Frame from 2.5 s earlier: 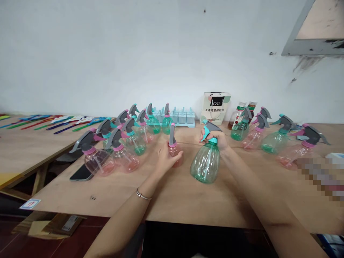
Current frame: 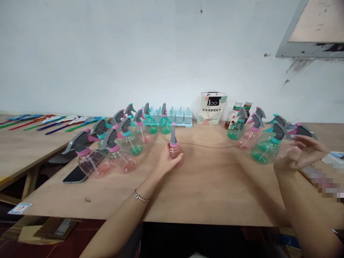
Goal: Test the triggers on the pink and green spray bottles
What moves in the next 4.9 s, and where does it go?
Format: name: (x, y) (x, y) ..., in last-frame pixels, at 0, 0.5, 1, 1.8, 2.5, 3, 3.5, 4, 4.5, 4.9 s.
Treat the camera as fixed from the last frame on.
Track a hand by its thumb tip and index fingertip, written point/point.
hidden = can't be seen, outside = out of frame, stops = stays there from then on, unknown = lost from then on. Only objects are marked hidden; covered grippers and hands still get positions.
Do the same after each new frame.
pink spray bottle: (175, 149) (192, 158) (200, 155) (191, 150) (192, 151) (192, 153) (190, 150) (206, 139) (216, 132) (220, 126)
green spray bottle with pink collar: (164, 122) (164, 122) (166, 122) (167, 151) stops
left hand: (180, 154)/(174, 144) (199, 176)/(192, 152) (169, 118)/(163, 114) (171, 146)/(166, 144) (175, 150)/(169, 142) (175, 150)/(168, 142) (175, 150)/(168, 142) (175, 150)/(168, 143) (175, 150)/(168, 145) (175, 151)/(168, 146)

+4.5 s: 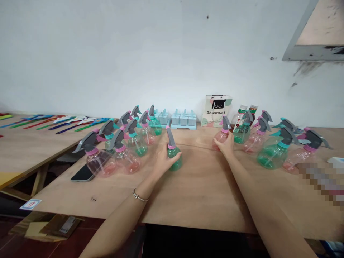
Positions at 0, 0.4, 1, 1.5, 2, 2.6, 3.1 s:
pink spray bottle: (221, 135) (225, 129) stops
green spray bottle with pink collar: (174, 154) (174, 154) (178, 153) (193, 161) (197, 159) (198, 161) (196, 165)
pink spray bottle: (126, 157) (126, 157) (126, 157) (126, 157) (128, 155) (172, 147) (172, 148)
left hand: (180, 153)/(173, 146) (180, 153)/(173, 148) (183, 158)/(176, 142) (185, 166)/(184, 151) (139, 160)/(124, 151) (180, 155)/(171, 142) (180, 156)/(170, 142)
right hand: (215, 138)/(226, 130) (218, 137)/(234, 131) (206, 136)/(209, 130) (184, 146)/(181, 139) (198, 139)/(192, 130) (199, 140)/(196, 135) (197, 143)/(193, 138)

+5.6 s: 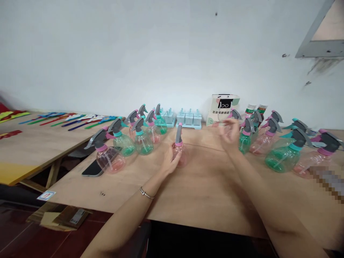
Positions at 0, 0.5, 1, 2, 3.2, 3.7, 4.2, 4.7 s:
pink spray bottle: (178, 149) (187, 160) (187, 175) (191, 159) (217, 158) (254, 157) stops
green spray bottle with teal collar: (144, 140) (144, 140) (152, 144) (166, 151) stops
left hand: (181, 152)/(177, 142) (156, 141)/(147, 135) unknown
right hand: (219, 128)/(224, 121) (180, 144)/(177, 139) (188, 144)/(180, 138) (198, 138)/(194, 133) (219, 135)/(216, 133) (260, 138)/(261, 137) unknown

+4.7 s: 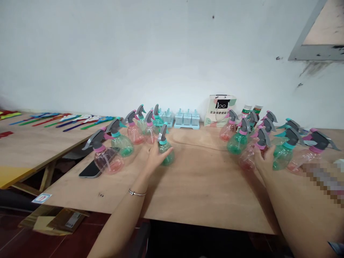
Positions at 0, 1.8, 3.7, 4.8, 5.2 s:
green spray bottle with teal collar: (166, 150) (183, 154) (194, 156) (200, 148) (207, 142)
pink spray bottle: (150, 130) (150, 130) (168, 145) stops
left hand: (171, 148)/(163, 135) (184, 158)/(179, 145) (174, 151)/(164, 145) stops
right hand: (254, 147)/(262, 144) (226, 153)/(230, 145) (197, 128)/(196, 127) (198, 128)/(198, 128) (202, 134)/(209, 130)

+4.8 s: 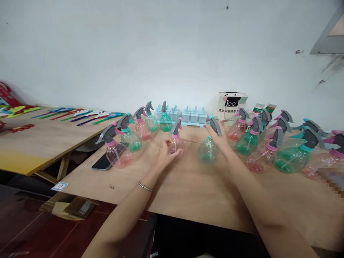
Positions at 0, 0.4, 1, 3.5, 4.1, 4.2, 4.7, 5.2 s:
green spray bottle with teal collar: (209, 147) (215, 140) (221, 125) stops
pink spray bottle: (175, 143) (176, 142) (176, 142) (196, 151) (195, 150) (197, 149) (197, 148) (215, 143)
green spray bottle with teal collar: (165, 120) (165, 120) (165, 120) (175, 144) stops
left hand: (181, 149)/(171, 142) (181, 150)/(171, 142) (181, 149)/(171, 141) (181, 144)/(174, 132) stops
right hand: (207, 126)/(207, 126) (210, 133)/(217, 129) (212, 131)/(230, 123) (202, 131)/(200, 129) (200, 132)/(198, 128) (203, 132)/(202, 129) (201, 131)/(200, 128) (214, 124)/(213, 122)

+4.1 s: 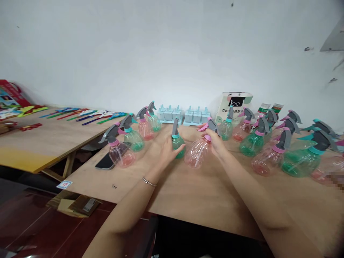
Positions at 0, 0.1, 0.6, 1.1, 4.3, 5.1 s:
pink spray bottle: (198, 150) (200, 150) (200, 149) (219, 144) (229, 137) (229, 137)
green spray bottle with teal collar: (177, 145) (178, 144) (178, 144) (177, 145) (196, 168) (197, 167)
pink spray bottle: (120, 151) (120, 151) (120, 151) (120, 151) (170, 149) (170, 149)
left hand: (184, 145)/(176, 132) (184, 145)/(176, 133) (184, 145)/(176, 132) (183, 145)/(176, 132) (173, 144)/(172, 142) (174, 144)/(172, 142)
right hand: (203, 133)/(201, 128) (206, 132)/(205, 129) (204, 131)/(203, 128) (217, 124)/(217, 123) (194, 144)/(189, 142) (194, 139)/(190, 140)

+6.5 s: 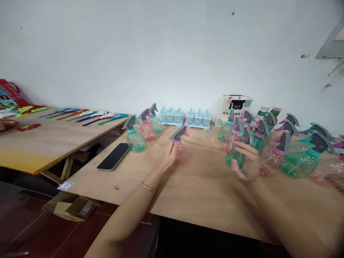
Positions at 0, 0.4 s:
pink spray bottle: (178, 149) (192, 161)
left hand: (176, 143)/(180, 142) (194, 162)/(187, 154)
right hand: (228, 159)/(233, 147) (182, 144)/(183, 133)

